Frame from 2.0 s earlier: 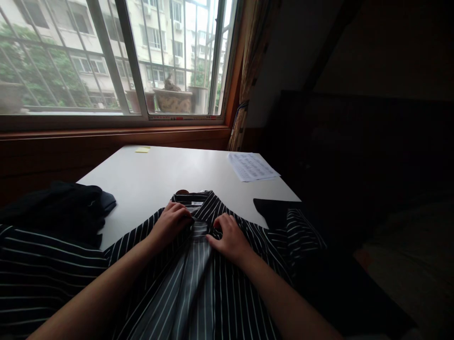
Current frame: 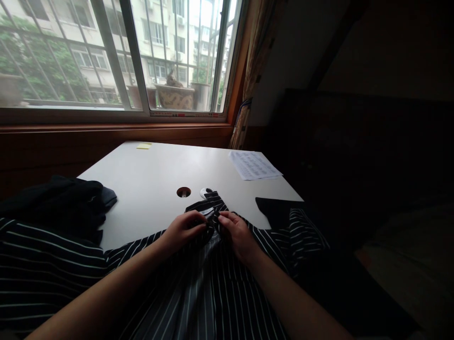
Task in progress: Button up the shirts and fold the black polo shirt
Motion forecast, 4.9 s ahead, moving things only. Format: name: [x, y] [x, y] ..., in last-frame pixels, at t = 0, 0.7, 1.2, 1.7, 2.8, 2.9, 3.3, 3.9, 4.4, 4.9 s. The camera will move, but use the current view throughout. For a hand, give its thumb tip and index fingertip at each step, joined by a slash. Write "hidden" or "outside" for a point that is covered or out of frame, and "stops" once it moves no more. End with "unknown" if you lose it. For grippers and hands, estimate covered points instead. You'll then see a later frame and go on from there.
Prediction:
right hand: [220, 216]/[216, 215] [219, 224]/[215, 222] [217, 225]/[213, 223] [215, 225]/[215, 228] [213, 228]/[212, 221] [212, 229]/[211, 221] [211, 229]/[210, 221] [209, 231]/[212, 223] [209, 228]/[211, 223] [209, 228]/[213, 227]

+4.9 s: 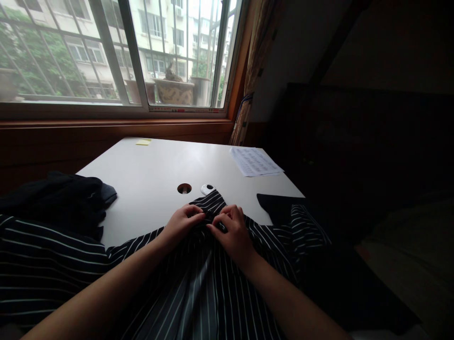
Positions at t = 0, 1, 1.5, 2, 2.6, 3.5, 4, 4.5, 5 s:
left hand: [205, 215]/[204, 216] [205, 213]/[206, 214] [206, 214]/[207, 214] [207, 218]/[208, 221] [207, 218]/[207, 219] [207, 223]/[208, 227] stops
right hand: [211, 225]/[215, 224] [212, 228]/[206, 226] [211, 227]/[208, 226] [213, 223]/[211, 223] [212, 227]/[210, 227] [211, 226]/[207, 228] [210, 229]/[210, 220] [212, 226]/[212, 224] [214, 226]/[211, 224]

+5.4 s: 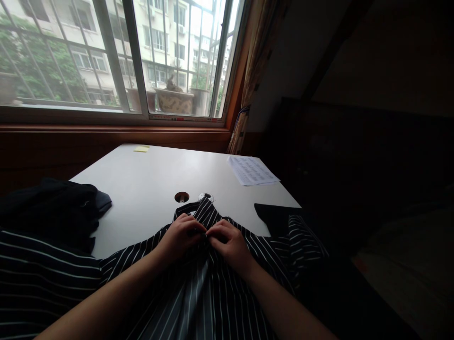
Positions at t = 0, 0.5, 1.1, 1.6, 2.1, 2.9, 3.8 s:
black shirt with white stripes: [202, 285] [201, 283] [201, 280] [201, 278] [201, 277] [201, 273] [196, 272]
left hand: [202, 235]/[205, 233] [200, 233]/[201, 234] [202, 235]/[205, 237] [201, 237]/[205, 238] [202, 237]/[204, 241] [187, 220]/[194, 215] [177, 212]/[180, 203]
right hand: [211, 239]/[207, 237] [215, 232]/[211, 232] [209, 234]/[208, 234] [208, 240]/[208, 237] [209, 239]/[210, 238] [214, 232]/[213, 231] [214, 219]/[201, 213]

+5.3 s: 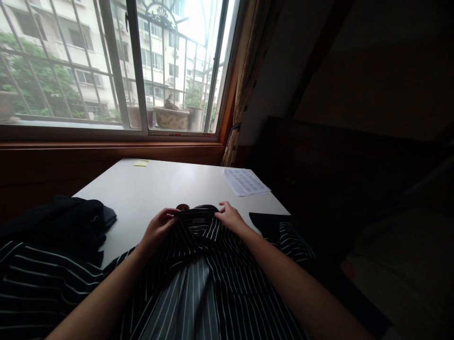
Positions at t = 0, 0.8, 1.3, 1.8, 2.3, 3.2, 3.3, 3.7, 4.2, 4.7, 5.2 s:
left hand: [179, 218]/[179, 213] [173, 216]/[173, 211] [169, 212]/[168, 207] [171, 211]/[170, 207] [172, 211]/[170, 207] [168, 209]/[167, 206] [168, 209]/[167, 206] [196, 226]/[196, 228] [193, 228]/[195, 229] [172, 218]/[180, 217] [175, 213]/[177, 207]
right hand: [216, 215]/[217, 209] [226, 212]/[222, 205] [230, 228]/[222, 205] [227, 225]/[216, 216] [214, 222]/[211, 223] [212, 221]/[212, 219] [210, 217]/[211, 214] [202, 218]/[200, 215] [211, 220]/[206, 220] [214, 209]/[211, 208] [218, 206]/[211, 206]

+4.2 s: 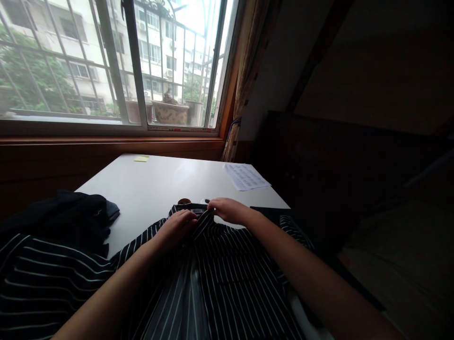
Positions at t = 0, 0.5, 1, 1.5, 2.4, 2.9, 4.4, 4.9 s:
left hand: [196, 221]/[198, 222] [175, 212]/[182, 211] [178, 207]/[179, 201] [174, 199]/[171, 196] [184, 218]/[188, 208] [186, 228]/[185, 232] [188, 244]/[192, 243] [197, 256]/[200, 249]
right hand: [213, 213]/[208, 213] [216, 203]/[213, 202] [220, 200]/[213, 200] [220, 196]/[215, 193] [244, 228]/[243, 221] [208, 244]/[208, 243] [201, 259]/[205, 249] [208, 248]/[208, 250]

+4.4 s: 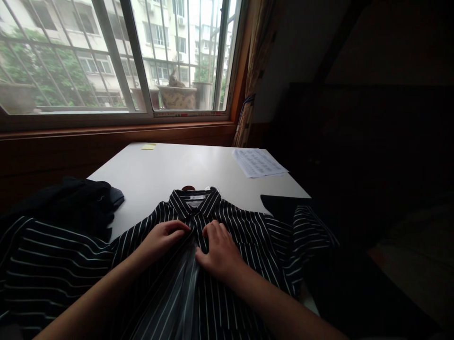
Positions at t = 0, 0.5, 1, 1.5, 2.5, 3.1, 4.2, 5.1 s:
left hand: [185, 233]/[190, 232] [196, 245]/[199, 239] [193, 243]/[197, 241] [195, 241]/[197, 242] [195, 239]/[195, 236] [196, 239]/[197, 230] [194, 237]/[195, 237] [192, 238]/[194, 239]
right hand: [200, 248]/[204, 238] [207, 238]/[208, 241] [206, 239]/[205, 238] [204, 246]/[205, 242] [206, 233]/[203, 234] [203, 235]/[200, 234] [200, 238]/[199, 236] [201, 239]/[201, 238]

